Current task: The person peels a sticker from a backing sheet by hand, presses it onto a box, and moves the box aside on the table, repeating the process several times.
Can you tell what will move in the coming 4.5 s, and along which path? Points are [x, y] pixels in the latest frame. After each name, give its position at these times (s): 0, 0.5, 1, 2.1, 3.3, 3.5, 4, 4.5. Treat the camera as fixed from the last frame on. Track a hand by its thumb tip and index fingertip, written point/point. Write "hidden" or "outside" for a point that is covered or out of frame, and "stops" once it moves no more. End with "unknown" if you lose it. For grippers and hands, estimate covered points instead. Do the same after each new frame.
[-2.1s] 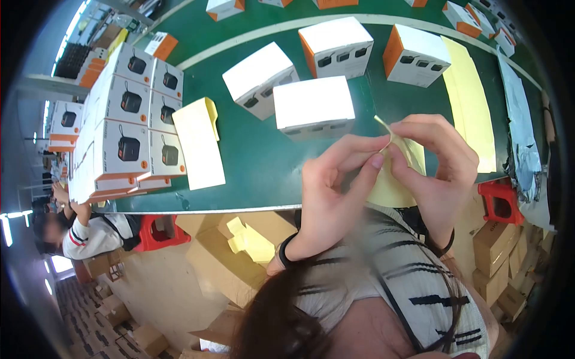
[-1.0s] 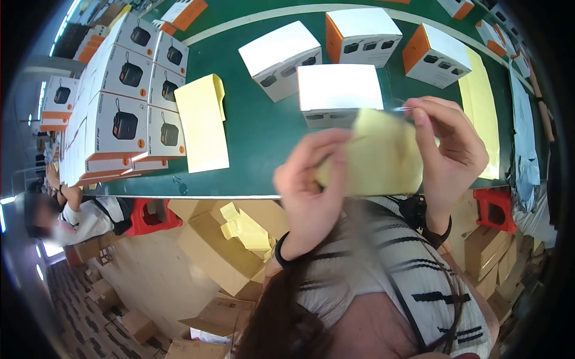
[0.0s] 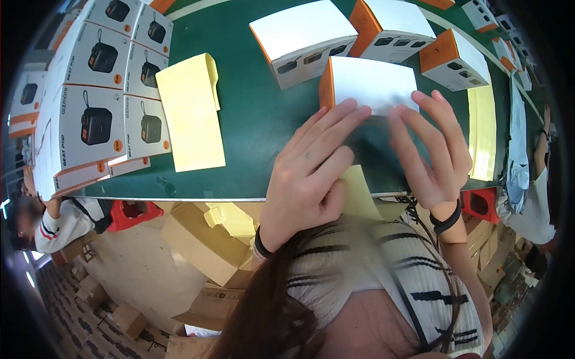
yellow sticker backing sheet: [359, 193] [360, 195] [361, 206] [353, 161] [419, 161] [442, 162] [469, 195] [472, 203]
white and orange speaker box: [368, 88] [368, 88] [368, 93] outside outside outside hidden hidden
white and orange speaker box: hidden hidden hidden [497, 26] [495, 64] stops
white and orange speaker box: hidden hidden outside outside [467, 24] [461, 35] [520, 96] hidden
left hand: [326, 171]/[328, 166] [328, 169]/[334, 161] [331, 179]/[340, 173] [304, 122]/[296, 108] [388, 111]/[381, 100] [425, 109]/[418, 99] [480, 167]/[479, 147] [472, 170]/[479, 154]
right hand: [406, 127]/[401, 116] [400, 137]/[410, 114] [385, 129]/[380, 69] [488, 40]/[483, 6] [482, 53]/[473, 20] [481, 65]/[468, 28] [481, 187]/[493, 131] [477, 189]/[491, 178]

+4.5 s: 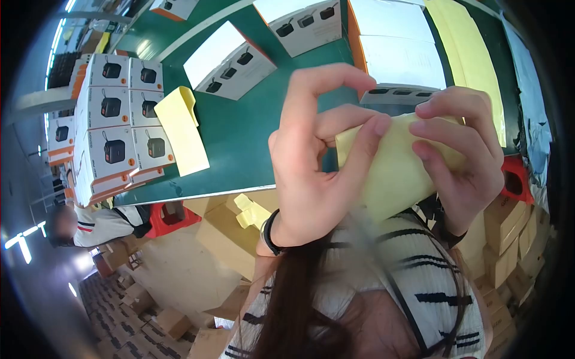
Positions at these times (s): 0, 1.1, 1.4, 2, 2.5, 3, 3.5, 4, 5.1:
yellow sticker backing sheet: [395, 166] [430, 190] [425, 190] [417, 201] [412, 205] [421, 173] [431, 149] [424, 146] [427, 137]
left hand: [374, 120]/[367, 96] [428, 133]/[434, 82] [413, 136]/[413, 143] [415, 140]/[420, 134] [427, 142]/[433, 122] [412, 122]/[427, 93] [414, 151]/[421, 126] [411, 157]/[420, 138] [411, 144]/[416, 131]
right hand: [421, 148]/[424, 124] [433, 177]/[438, 161] [432, 170]/[435, 156] [430, 179]/[431, 167] [425, 175]/[426, 164] [451, 156]/[438, 109] [439, 153]/[439, 130] [427, 156]/[428, 136] [422, 147]/[427, 129]

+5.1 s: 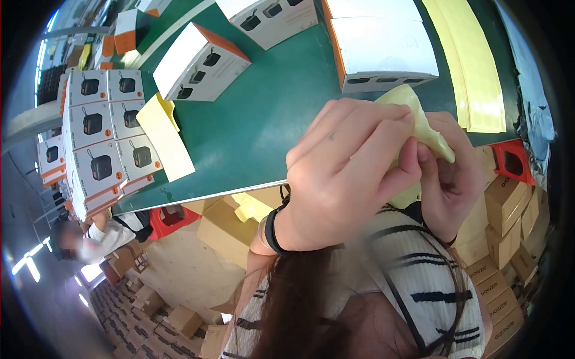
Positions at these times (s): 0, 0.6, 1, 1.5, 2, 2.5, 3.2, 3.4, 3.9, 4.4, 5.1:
yellow sticker backing sheet: [416, 135] [422, 138] [437, 134] [447, 131] [481, 111] [502, 111] hidden hidden hidden [519, 135] [468, 122]
white and orange speaker box: [385, 56] [385, 56] [385, 56] [385, 56] [385, 56] [385, 56] [401, 73] [367, 17] outside hidden hidden
white and orange speaker box: hidden hidden hidden hidden hidden hidden hidden hidden hidden [453, 97] [378, 70]
left hand: [397, 143]/[401, 130] [402, 122]/[414, 104] [367, 84]/[386, 65] [384, 84]/[391, 71] [385, 115]/[391, 75] [406, 95]/outside [371, 89]/[428, 41] [344, 54]/outside outside outside [136, 23]/[118, 31]
right hand: [411, 144]/[416, 124] [428, 140]/[430, 117] [472, 144]/[471, 125] [487, 144]/[486, 125] [519, 123]/[520, 108] [541, 130]/[540, 116] unknown

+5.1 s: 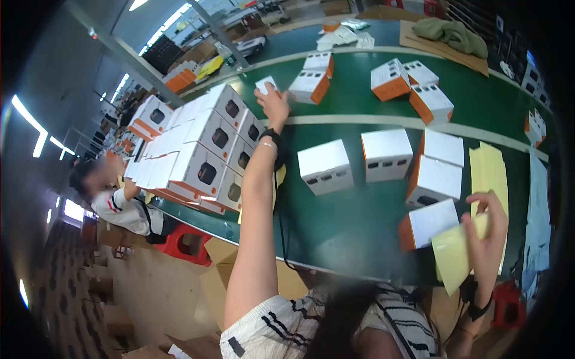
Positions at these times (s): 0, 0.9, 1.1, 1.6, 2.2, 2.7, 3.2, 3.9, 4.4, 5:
yellow sticker backing sheet: [456, 251] [445, 274] [439, 275] [451, 93] [309, 100] [295, 92] [312, 96] [402, 278] [404, 272] [406, 270]
white and orange speaker box: [268, 92] [293, 148] stops
white and orange speaker box: hidden [253, 97] [253, 97] [253, 97] [253, 94] [253, 111] [259, 136] [269, 145] stops
left hand: [287, 92]/[272, 87] [260, 101]/[260, 103] [253, 97]/[254, 96] [269, 141]/[267, 128] [233, 267]/[235, 266] [244, 238]/[246, 235] [257, 228]/[257, 225] [399, 278]/[398, 234] [399, 265]/[401, 243] [397, 256]/[399, 249]
right hand: [463, 215]/[472, 203] [474, 236]/[472, 234] [466, 243]/[464, 243] [407, 41]/[412, 33] [269, 101]/[250, 88] [262, 83]/[260, 82] [286, 130]/[266, 121] [448, 249]/[442, 231] [427, 265]/[437, 249] [414, 259]/[418, 253]

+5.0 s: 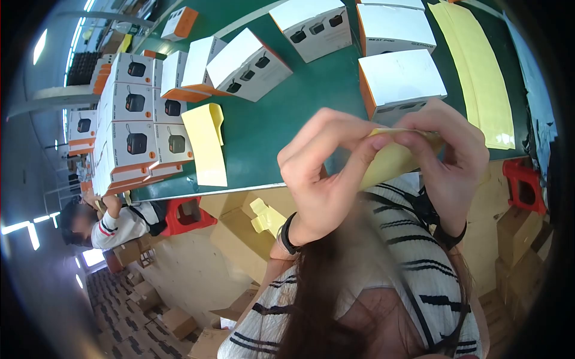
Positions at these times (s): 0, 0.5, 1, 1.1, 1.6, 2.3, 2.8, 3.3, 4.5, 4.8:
yellow sticker backing sheet: [395, 157] [399, 165] [398, 167] [399, 169] [392, 180] [396, 160] [355, 161] [359, 156] [399, 175] [402, 179]
left hand: [373, 139]/[370, 126] [381, 139]/[377, 135] [378, 139]/[373, 141] [380, 141]/[375, 143] [378, 134]/[378, 147] [381, 127]/[375, 139] [343, 119]/[338, 130] [337, 112]/[341, 112] [415, 148]/[419, 131] [409, 149]/[411, 138]
right hand: [401, 136]/[405, 125] [405, 141]/[410, 124] [406, 135]/[409, 123] [407, 136]/[410, 125] [400, 139]/[406, 135] [407, 140]/[407, 126] [384, 119]/[388, 121] [454, 87]/[448, 87] [441, 154]/[439, 148] [442, 148]/[444, 145]

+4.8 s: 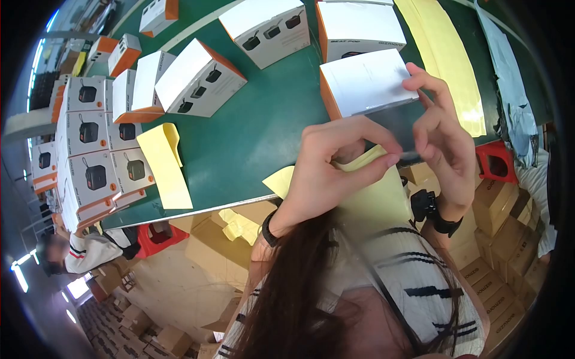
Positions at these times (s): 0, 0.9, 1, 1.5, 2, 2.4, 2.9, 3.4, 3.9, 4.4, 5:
yellow sticker backing sheet: [373, 190] [359, 177] [361, 177] [360, 175] [353, 181] [352, 183] [354, 179] [346, 184] [241, 188] [236, 186] [238, 181]
white and orange speaker box: [102, 49] [102, 49] [102, 49] [102, 49] [102, 49] [102, 49] [102, 49] [102, 49] [102, 49] [102, 49] outside
left hand: [378, 158]/[380, 147] [350, 131]/[355, 94] [347, 134]/[355, 103] [347, 131]/[357, 103] [353, 129]/[361, 98] [351, 128]/[362, 99] [350, 129]/[359, 100] [347, 135]/[355, 102] [205, 160]/[197, 145] [199, 169]/[192, 163] [204, 165]/[203, 165]
right hand: [414, 157]/[417, 155] [397, 123]/[401, 119] [394, 122]/[397, 118] [391, 112]/[394, 104] [377, 114]/[386, 96] [391, 107]/[397, 104] [369, 102]/[382, 61] [370, 100]/[372, 52] unknown

